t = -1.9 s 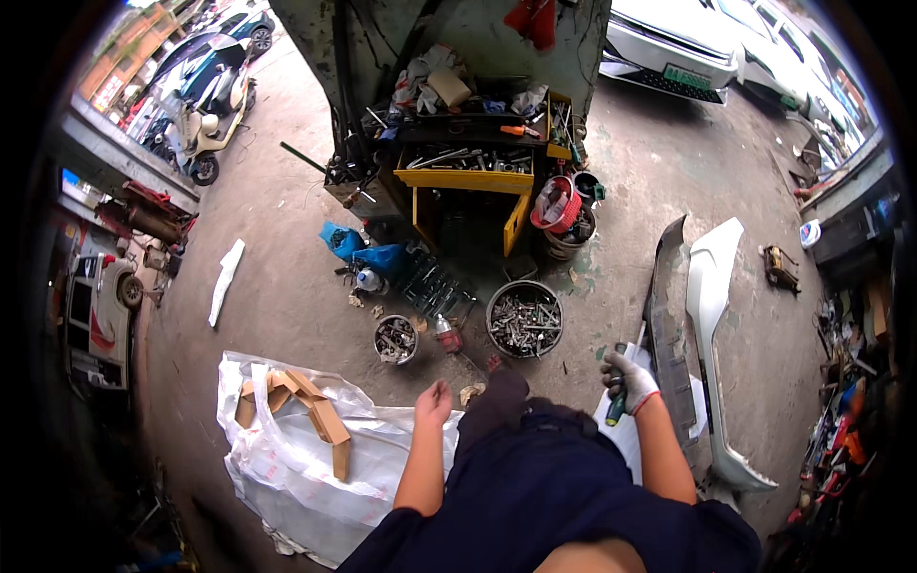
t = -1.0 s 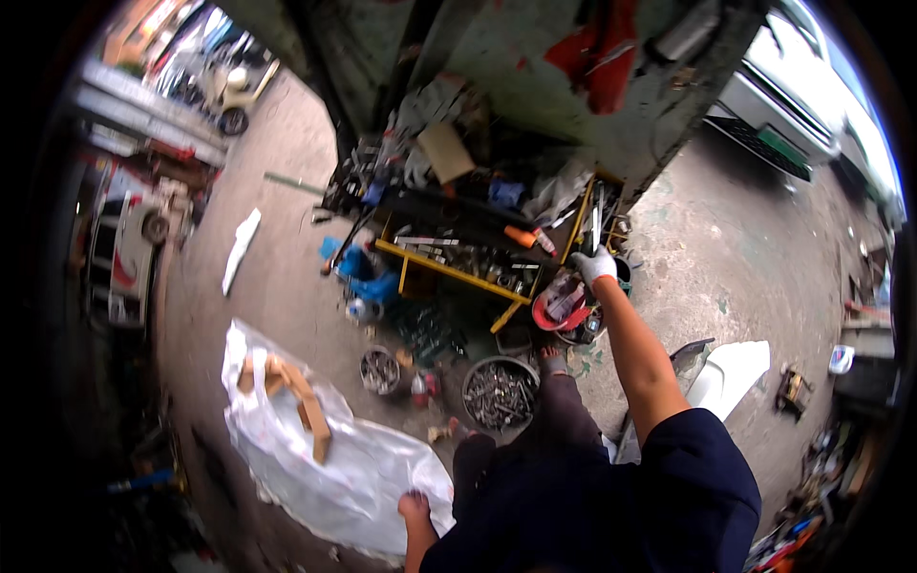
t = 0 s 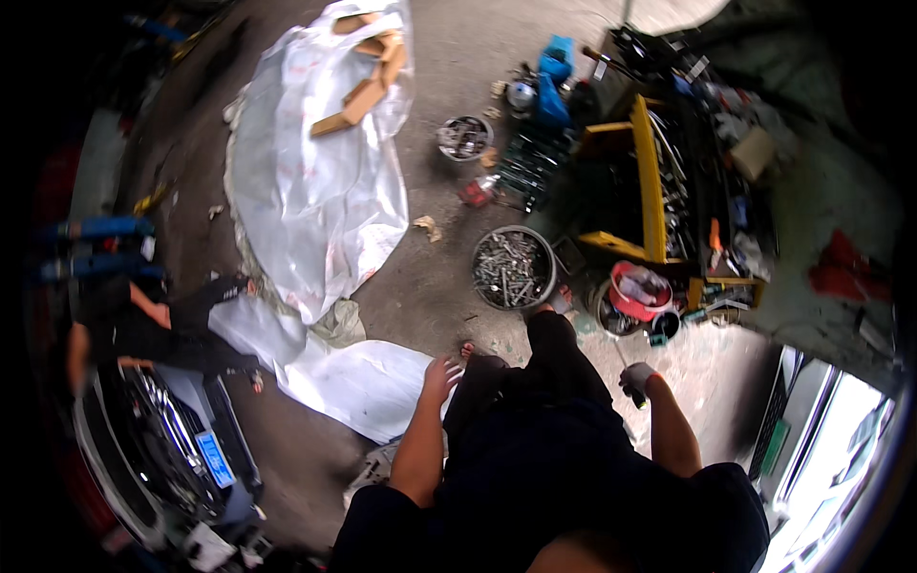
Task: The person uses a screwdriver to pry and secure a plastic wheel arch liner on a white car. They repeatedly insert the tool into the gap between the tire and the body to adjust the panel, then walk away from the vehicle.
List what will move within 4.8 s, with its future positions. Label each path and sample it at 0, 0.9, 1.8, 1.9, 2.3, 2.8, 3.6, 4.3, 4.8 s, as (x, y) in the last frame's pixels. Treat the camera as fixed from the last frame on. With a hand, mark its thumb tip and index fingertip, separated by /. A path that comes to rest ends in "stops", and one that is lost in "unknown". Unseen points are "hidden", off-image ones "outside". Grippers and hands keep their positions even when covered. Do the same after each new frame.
green and yellow handled screwdriver: (636, 397) hidden (406, 285) (415, 272) (404, 184) (397, 89) outside outside outside
left hand: (446, 358)/(452, 356) (473, 494)/(475, 485) (429, 453)/(434, 452) (389, 451)/(394, 451) (330, 372)/(336, 372) (286, 282)/(291, 285) (313, 34)/(314, 37) (351, 10)/(352, 15) outside
right hand: (618, 380)/(620, 384) (443, 317)/(453, 312) (409, 292)/(422, 278) (416, 285)/(434, 273) (473, 277)/(475, 288) (399, 88)/(398, 95) (489, 75)/(482, 75) outside outside

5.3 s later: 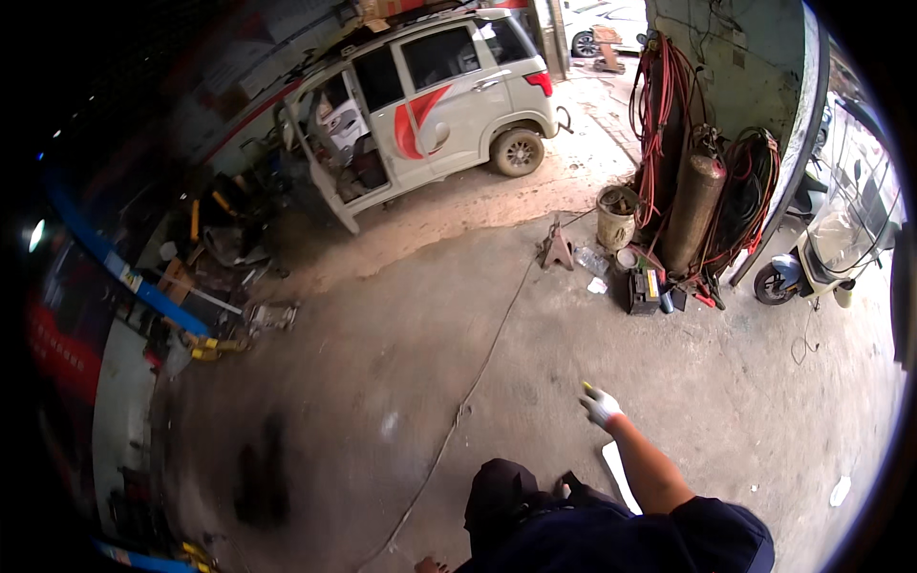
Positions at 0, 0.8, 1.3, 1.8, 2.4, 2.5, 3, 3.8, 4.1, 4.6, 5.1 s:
green and yellow handled screwdriver: (587, 387) (548, 188) (525, 118) (584, 97) (629, 84) (631, 81) hidden hidden hidden (614, 43) (594, 33)
left hand: (447, 531)/(451, 533) (411, 251)/(413, 253) (429, 232)/(430, 237) (518, 132)/(518, 135) (568, 95)/(567, 98) (573, 97)/(571, 100) (578, 85)/(577, 88) (574, 81)/(574, 86) (571, 61)/(571, 63) (584, 37)/(584, 41) (591, 32)/(593, 31)
right hand: (590, 404)/(592, 391) (581, 329)/(577, 336) (526, 130)/(528, 128) (572, 205)/(568, 212) (627, 88)/(628, 91) (633, 83)/(633, 85) (643, 115)/(645, 121) (640, 79)/(642, 81) (641, 82)/(641, 84) (616, 43)/(616, 45) (605, 31)/(604, 34)

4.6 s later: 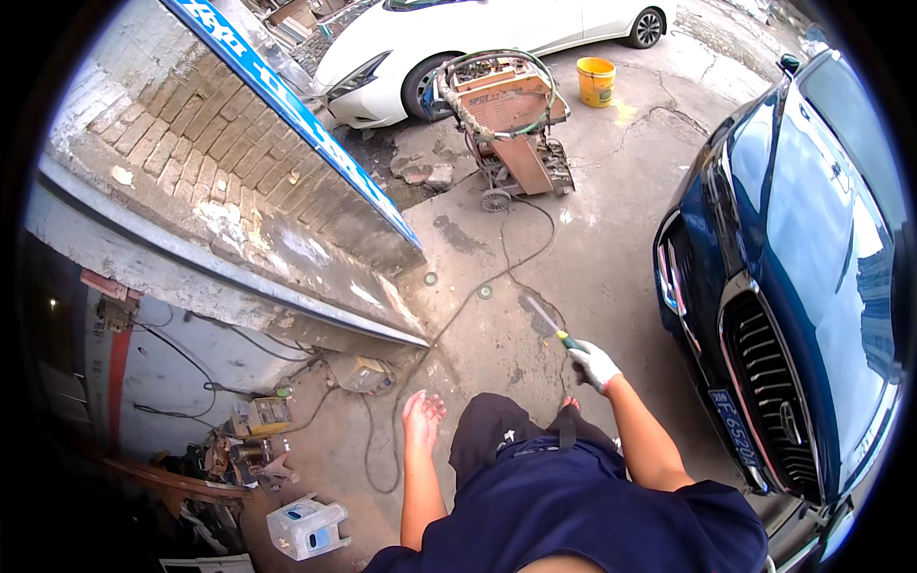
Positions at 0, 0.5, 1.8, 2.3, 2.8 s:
green and yellow handled screwdriver: (556, 329) (436, 234) (410, 149) (429, 136) (401, 217)
orange wheeled welding machine with parts tray: (512, 132) (512, 132) (486, 112) (490, 109) (495, 105)
left hand: (416, 400)/(422, 397) (423, 217)/(431, 218) (406, 137)/(405, 138) (430, 120)/(436, 130) (398, 197)/(407, 203)
right hand: (569, 359)/(567, 357) (485, 219)/(487, 226) (552, 99)/(549, 104) (528, 75)/(533, 74) (442, 119)/(449, 116)

